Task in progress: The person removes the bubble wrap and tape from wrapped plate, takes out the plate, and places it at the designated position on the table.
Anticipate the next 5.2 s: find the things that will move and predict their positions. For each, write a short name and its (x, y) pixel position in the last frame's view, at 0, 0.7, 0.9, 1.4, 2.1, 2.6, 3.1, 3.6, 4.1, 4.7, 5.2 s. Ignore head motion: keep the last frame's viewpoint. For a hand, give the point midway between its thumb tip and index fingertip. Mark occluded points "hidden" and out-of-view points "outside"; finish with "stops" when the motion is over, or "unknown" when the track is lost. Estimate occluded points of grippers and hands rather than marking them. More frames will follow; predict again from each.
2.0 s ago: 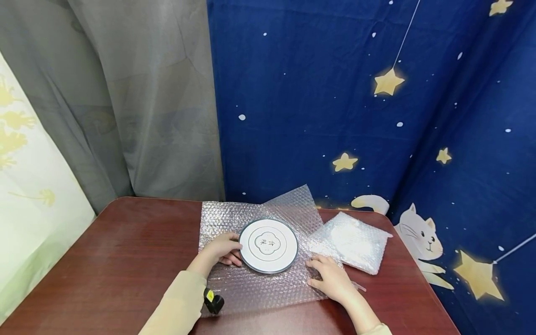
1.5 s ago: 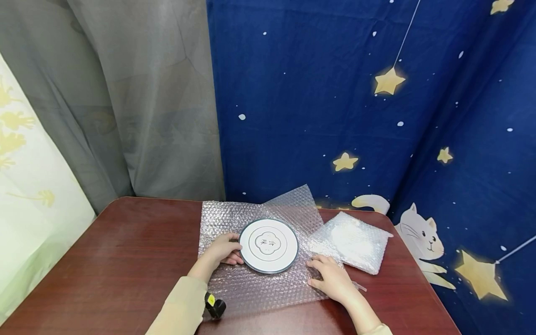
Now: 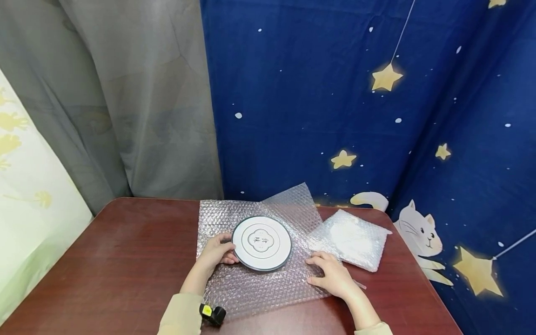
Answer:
white plate with blue rim: (261, 243) (260, 238) (257, 238) (250, 235) (238, 228) (227, 224) (217, 221) (208, 219) (197, 217) (183, 217) (174, 218)
left hand: (230, 243) (227, 241) (224, 241) (217, 240) (204, 236) (194, 233) (186, 232) (176, 233) (165, 234) (152, 236) (144, 238)

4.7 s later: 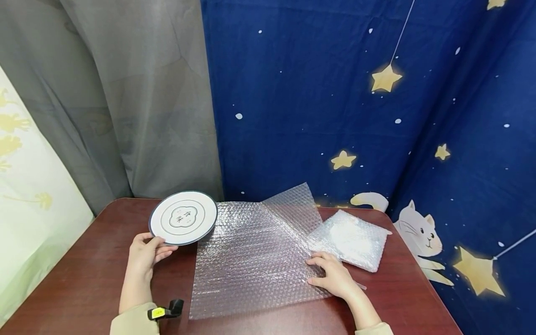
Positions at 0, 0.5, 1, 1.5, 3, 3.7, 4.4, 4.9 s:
white plate with blue rim: (183, 218) (175, 218) (166, 219) (162, 221) (158, 229) stops
left hand: (153, 237) (145, 239) (138, 243) (136, 246) (133, 253) (129, 256) (137, 254) (132, 254)

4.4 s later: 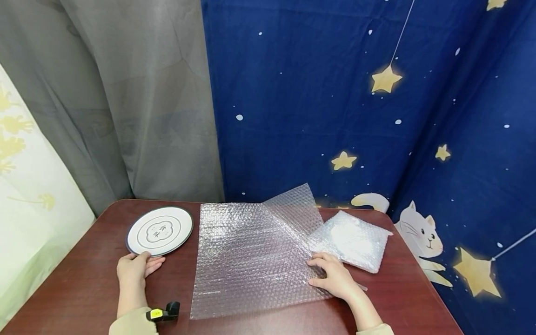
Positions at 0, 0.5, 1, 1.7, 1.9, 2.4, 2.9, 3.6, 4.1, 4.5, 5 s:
left hand: (138, 255) (133, 254) (128, 257) (138, 256) (147, 254) (169, 241) (200, 234) (234, 233) (258, 234) (275, 234) (295, 235)
right hand: (303, 274) (303, 273) (306, 269) (321, 263) (329, 261) (352, 259) (366, 260) (376, 261) (382, 259) (384, 257) (386, 252)

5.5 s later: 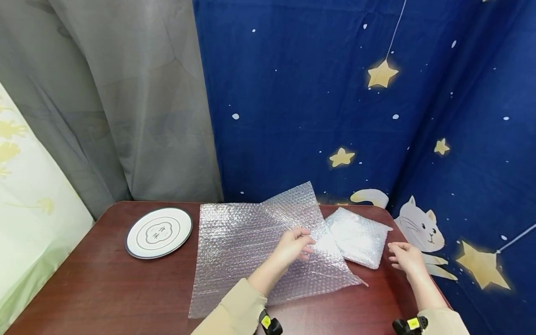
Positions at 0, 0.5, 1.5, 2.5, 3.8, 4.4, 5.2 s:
bubble-wrapped plate: (355, 236) (355, 236) (355, 236) (356, 237) (358, 239) (359, 238) (368, 234)
left hand: (308, 237) (319, 244) (339, 250) (350, 259) (354, 258) (355, 257) (359, 252)
right hand: (389, 246) (386, 242) (383, 241) (379, 247) (378, 255) (383, 256) (394, 253)

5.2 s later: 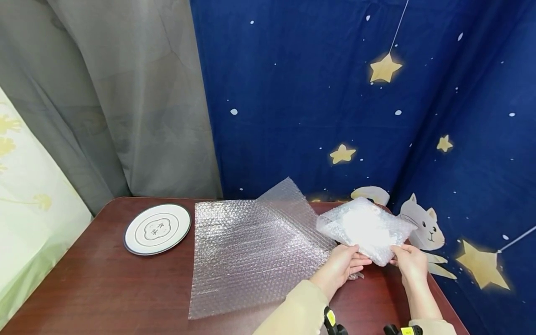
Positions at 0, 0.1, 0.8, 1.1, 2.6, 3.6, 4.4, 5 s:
bubble-wrapped plate: (366, 230) (366, 227) (373, 223) (375, 222) (359, 221) (325, 221) (291, 226) (277, 233)
clear bubble wrap sheet: (262, 252) (262, 251) (261, 255) (265, 280) stops
left hand: (357, 248) (357, 245) (359, 243) (360, 242) (337, 244) (300, 245) (271, 251) (258, 257)
right hand: (392, 249) (391, 245) (397, 243) (400, 242) (383, 245) (347, 246) (314, 248) (300, 253)

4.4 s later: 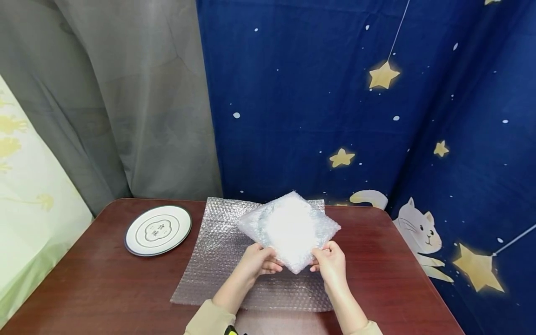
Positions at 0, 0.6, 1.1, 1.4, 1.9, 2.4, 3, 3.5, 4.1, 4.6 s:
bubble-wrapped plate: (291, 230) (277, 236) (269, 239) (266, 240) stops
left hand: (270, 254) (257, 259) (249, 263) (247, 264) (246, 266) (246, 267) (246, 267) (239, 259) stops
right hand: (313, 253) (299, 257) (290, 258) (288, 259) (286, 260) (286, 260) (285, 261) (284, 263) (286, 263) (281, 252)

